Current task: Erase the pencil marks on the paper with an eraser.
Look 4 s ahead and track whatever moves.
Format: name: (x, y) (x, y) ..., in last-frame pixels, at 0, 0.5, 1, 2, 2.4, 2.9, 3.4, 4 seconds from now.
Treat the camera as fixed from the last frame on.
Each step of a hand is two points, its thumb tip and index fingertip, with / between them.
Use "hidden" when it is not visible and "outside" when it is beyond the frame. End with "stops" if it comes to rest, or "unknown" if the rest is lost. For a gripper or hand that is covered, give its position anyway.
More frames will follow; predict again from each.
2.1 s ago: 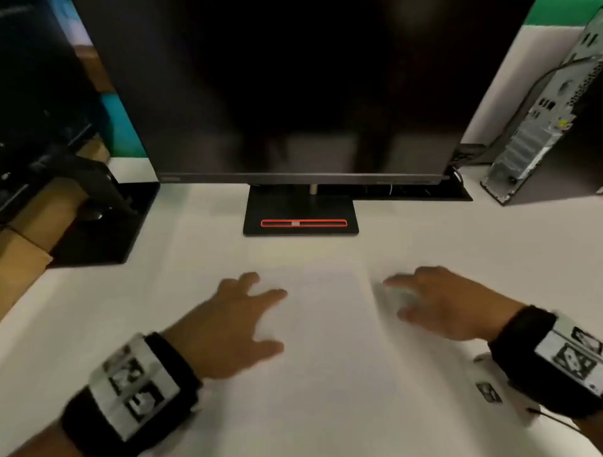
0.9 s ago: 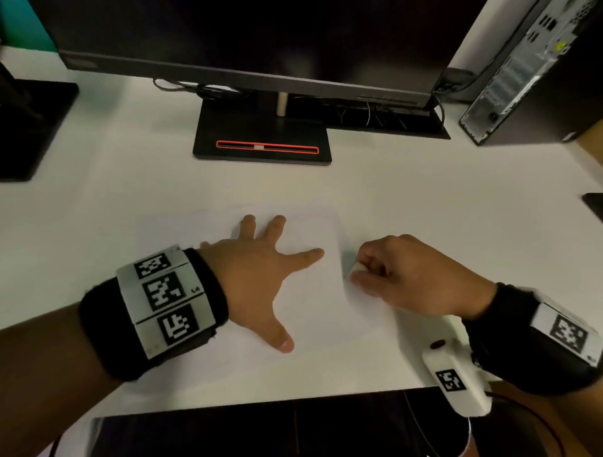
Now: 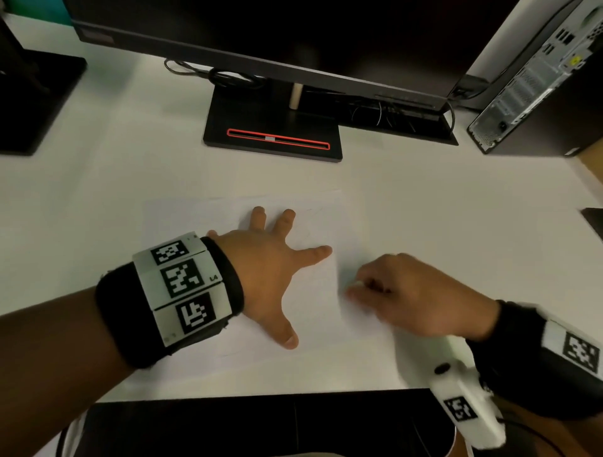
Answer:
small white eraser: (353, 285) (344, 299) (352, 284) hidden hidden hidden hidden hidden
right hand: (351, 285)/(376, 303) (341, 299)/(369, 320) (346, 283)/(374, 308) (325, 309)/(364, 332) (345, 283)/(382, 304) (344, 279)/(378, 302) (337, 267)/(371, 289) (328, 269)/(361, 291)

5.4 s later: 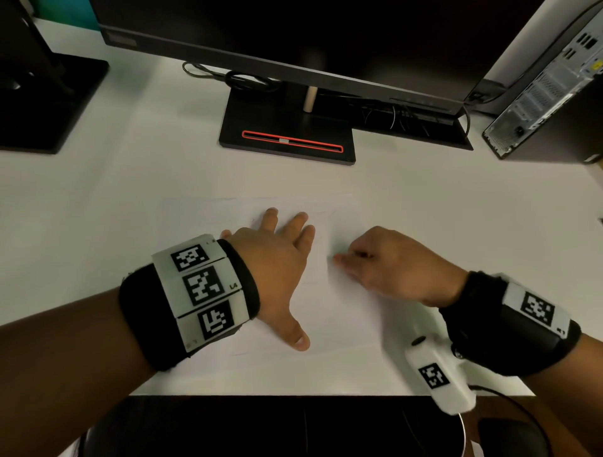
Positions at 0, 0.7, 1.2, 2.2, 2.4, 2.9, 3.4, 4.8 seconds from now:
small white eraser: (333, 258) (317, 264) (329, 243) hidden hidden hidden hidden hidden
left hand: (299, 350)/(307, 227) (298, 352)/(307, 228) (298, 352)/(307, 228) (298, 351)/(307, 228) (300, 350)/(306, 226) (301, 349)/(297, 221) (301, 348)/(294, 220) (303, 349)/(291, 220)
right hand: (336, 255)/(369, 278) (324, 259)/(357, 282) (331, 239)/(362, 262) (327, 237)/(354, 266) (327, 232)/(352, 260) (321, 223)/(346, 250) (321, 220)/(344, 250) (331, 212)/(347, 237)

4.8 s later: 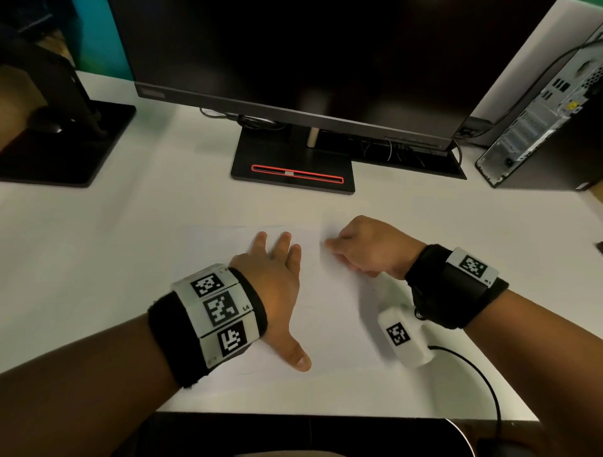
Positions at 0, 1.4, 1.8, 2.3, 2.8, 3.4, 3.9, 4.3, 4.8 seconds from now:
small white eraser: hidden hidden hidden hidden hidden (302, 264) (307, 267) (306, 285) (310, 289)
left hand: (306, 369)/(295, 246) (293, 325)/(284, 250) stops
right hand: (332, 238)/(348, 262) (329, 225)/(344, 248) (315, 235)/(333, 259) (307, 237)/(326, 260) (306, 240)/(331, 263) (303, 256)/(331, 277) (307, 263)/(340, 281) (308, 277)/(344, 295) (310, 283)/(346, 300)

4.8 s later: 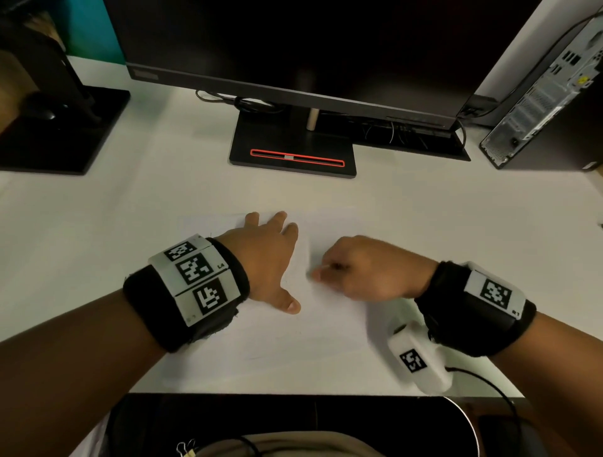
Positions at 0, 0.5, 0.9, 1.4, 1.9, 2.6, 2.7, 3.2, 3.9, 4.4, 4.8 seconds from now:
small white eraser: (312, 273) (325, 262) (316, 298) (332, 283) (322, 308) (324, 298) (318, 300) (327, 314) (339, 308) (347, 310) (344, 312)
left hand: (294, 310)/(290, 227) (294, 312)/(291, 227) (294, 312)/(290, 227) (295, 312)/(324, 246) (284, 358)/(326, 252) (284, 359)/(327, 252) (284, 358)/(326, 251) (284, 358)/(327, 251) (287, 359)/(326, 249) stops
right hand: (312, 267)/(348, 283) (324, 259)/(356, 278) (315, 294)/(352, 307) (330, 282)/(365, 299) (321, 304)/(358, 316) (319, 295)/(356, 308) (315, 300)/(350, 314) (322, 310)/(362, 321) (335, 307)/(372, 321) (346, 307)/(384, 321) (341, 313)/(376, 326)

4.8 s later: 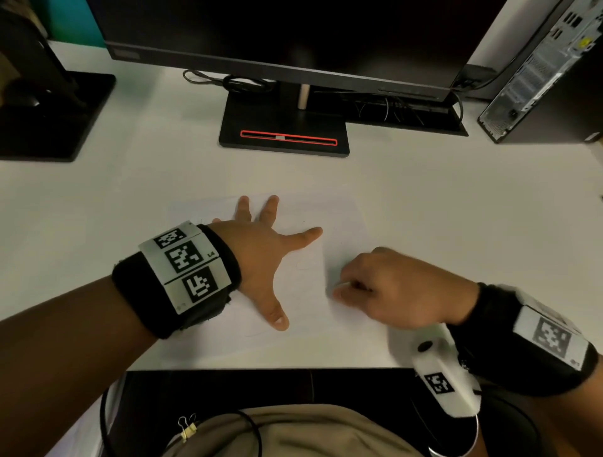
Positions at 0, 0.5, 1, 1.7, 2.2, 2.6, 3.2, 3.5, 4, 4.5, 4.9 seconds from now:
small white eraser: (335, 288) (344, 286) (367, 248) (327, 275) (335, 259) (343, 248) (341, 220) (410, 187) (366, 241) (370, 256) (373, 267)
white sheet of paper: (264, 267) (265, 266) (267, 266) (272, 270) (291, 275) (302, 278) stops
left hand: (282, 334)/(318, 227) (281, 333)/(317, 228) (282, 334)/(317, 228) (260, 331)/(306, 216) (269, 335)/(314, 211) (274, 338)/(312, 212) (279, 340)/(286, 213) (277, 341)/(291, 217) (274, 344)/(314, 226) stops
right hand: (333, 289)/(368, 301) (342, 281)/(379, 295) (360, 248)/(389, 273) (330, 271)/(328, 297) (339, 251)/(327, 275) (346, 247)/(341, 268) (343, 220)/(329, 238) (403, 190)/(394, 202) (367, 236)/(376, 257) (368, 249)/(389, 271) (384, 239)/(404, 260)

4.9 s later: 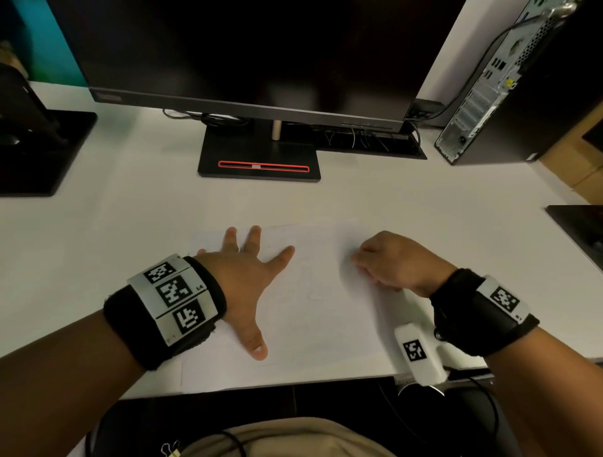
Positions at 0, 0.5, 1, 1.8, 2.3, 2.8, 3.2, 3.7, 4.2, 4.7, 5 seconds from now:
small white eraser: (344, 284) (348, 297) hidden hidden (354, 307) (336, 325) (356, 299) (340, 312) (325, 322) (318, 320) (319, 318)
left hand: (255, 363)/(289, 247) (253, 365)/(287, 249) (259, 362)/(285, 247) (270, 343)/(308, 265) (288, 356)/(324, 288) (287, 359)/(324, 291) (287, 358)/(324, 289) (286, 359)/(323, 290) (286, 359)/(322, 290) (286, 361)/(319, 288) (283, 361)/(304, 268)
right hand: (354, 256)/(373, 275) (351, 294)/(378, 311) (374, 276)/(399, 292) (392, 240)/(396, 250) (352, 314)/(355, 316) (334, 329)/(340, 331) (355, 300)/(363, 308) (340, 313)/(349, 322) (326, 321)/(334, 330) (319, 319)/(328, 330) (318, 318)/(328, 328)

